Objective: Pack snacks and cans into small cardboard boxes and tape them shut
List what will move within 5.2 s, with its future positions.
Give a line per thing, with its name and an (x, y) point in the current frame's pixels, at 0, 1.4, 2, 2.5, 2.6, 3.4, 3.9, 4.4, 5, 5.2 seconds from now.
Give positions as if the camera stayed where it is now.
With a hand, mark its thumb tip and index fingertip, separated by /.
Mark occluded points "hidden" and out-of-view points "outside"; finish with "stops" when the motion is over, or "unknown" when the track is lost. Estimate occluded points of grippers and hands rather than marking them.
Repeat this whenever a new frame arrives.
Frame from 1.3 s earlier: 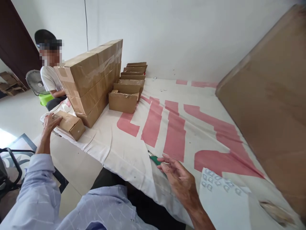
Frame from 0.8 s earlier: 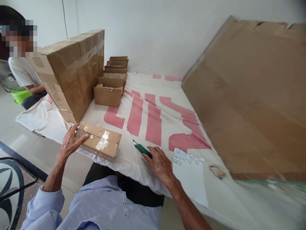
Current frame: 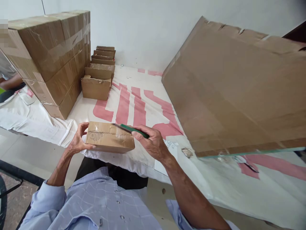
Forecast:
small cardboard box with yellow contents: (110, 137) (113, 136) (108, 134) (108, 134) (108, 135) (109, 131) (109, 134) (109, 135) (108, 135) (105, 132)
green utility knife: (131, 130) (132, 131) (143, 132) (131, 130) (142, 130) (140, 144) stops
left hand: (95, 148)/(88, 125) (99, 149)/(91, 132) (93, 145)/(90, 128) (94, 145)/(91, 126) (93, 145)/(91, 126) (93, 145)/(90, 117) (96, 146)/(94, 121) (100, 143)/(97, 122) (98, 145)/(96, 124) (95, 139)/(93, 121)
right hand: (132, 132)/(129, 133) (130, 128)/(137, 129) (144, 131)/(143, 133) (131, 130)/(132, 132) (139, 129)/(142, 134) (131, 120)/(130, 115) (114, 115)/(114, 119) (98, 117)/(99, 121) (100, 109)/(103, 113) (124, 94)/(126, 102)

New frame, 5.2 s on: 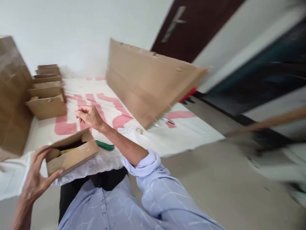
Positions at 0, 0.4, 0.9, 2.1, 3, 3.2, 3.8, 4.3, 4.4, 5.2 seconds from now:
small cardboard box with yellow contents: (72, 154) (77, 147) hidden (75, 151) (72, 152) (74, 156) (72, 158) (81, 159) stops
yellow snack box: (67, 151) (67, 151) (67, 151) (67, 151) (67, 151) (67, 151) (71, 155) (69, 129) (67, 127) (55, 105)
left hand: (63, 166)/(54, 148) (63, 160)/(56, 142) unknown
right hand: (74, 113)/(79, 118) (145, 118)/(141, 119) (142, 129)/(140, 130) (114, 133)/(111, 132) (90, 163)/(91, 165) (92, 177)/(95, 179) (82, 156)/(80, 153) (82, 127)/(79, 120) (79, 123)/(77, 118) (77, 106)/(67, 107)

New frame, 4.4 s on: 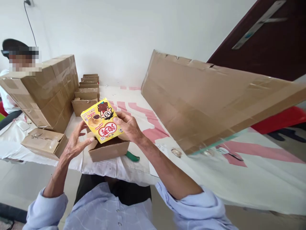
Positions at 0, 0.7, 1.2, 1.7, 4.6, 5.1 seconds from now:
small cardboard box with yellow contents: (109, 149) (109, 149) (109, 149) (109, 149) (119, 118) (110, 120)
yellow snack box: (102, 120) (96, 102) (101, 97) (100, 110) (88, 110) (88, 110)
left hand: (94, 138)/(88, 120) (87, 103)/(81, 102) (97, 108)/(95, 106) (99, 119)/(97, 117) (81, 122)/(78, 119) (91, 132)/(81, 118)
right hand: (112, 119)/(109, 116) (113, 105)/(103, 105) (108, 93)/(104, 90) (104, 105)/(101, 105) (128, 126)/(127, 125) (126, 123)/(126, 127)

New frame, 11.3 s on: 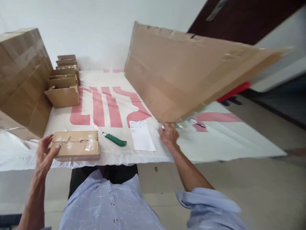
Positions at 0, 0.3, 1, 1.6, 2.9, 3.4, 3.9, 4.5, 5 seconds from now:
green utility knife: (115, 139) (115, 139) (115, 139) (115, 139) (115, 139) (113, 135) (112, 132) (75, 146) (82, 143)
small cardboard box with purple contents: (75, 145) (80, 144) (80, 144) (80, 144) (79, 147) (82, 146) (84, 148) stops
crumpled wad of clear tape: (162, 127) (147, 125) (116, 139) (122, 144) (158, 129) stops
left hand: (59, 145)/(51, 137) (78, 148)/(72, 138) (125, 139)/(121, 137) (127, 141)/(132, 139) (61, 146)/(55, 141) (66, 155)/(62, 146) (72, 162)/(67, 146) stops
right hand: (159, 126)/(160, 124) (153, 123)/(147, 126) (125, 152)/(124, 140) (135, 144)/(135, 149) (168, 126)/(166, 122) (105, 143)/(101, 138) (117, 135)/(114, 133) (83, 143)/(84, 145) (84, 141)/(95, 141)

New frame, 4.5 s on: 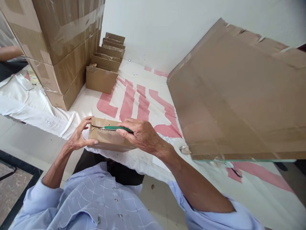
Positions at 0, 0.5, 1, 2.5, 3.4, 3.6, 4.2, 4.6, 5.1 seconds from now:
green utility knife: (116, 128) (120, 129) (163, 135) (156, 135) (142, 142) (145, 140) hidden hidden hidden
small cardboard box with purple contents: (111, 135) (111, 134) (114, 132) (114, 130) (116, 128) (116, 127) (116, 127) (115, 127) (117, 129)
left hand: (98, 143)/(96, 124) (98, 141)/(94, 124) (98, 139)/(96, 122) (98, 137)/(95, 118) (99, 138)/(98, 112) (99, 137)/(97, 110) (100, 137)/(98, 111) (103, 127)/(99, 111) (106, 127)/(106, 115)
right hand: (118, 129)/(116, 130) (119, 127)/(128, 132) (159, 136)/(155, 135) (155, 134)/(150, 135) (143, 140)/(142, 141) (149, 132)/(144, 128) (137, 128)/(133, 132) (136, 129)/(131, 136) (137, 129)/(133, 135)

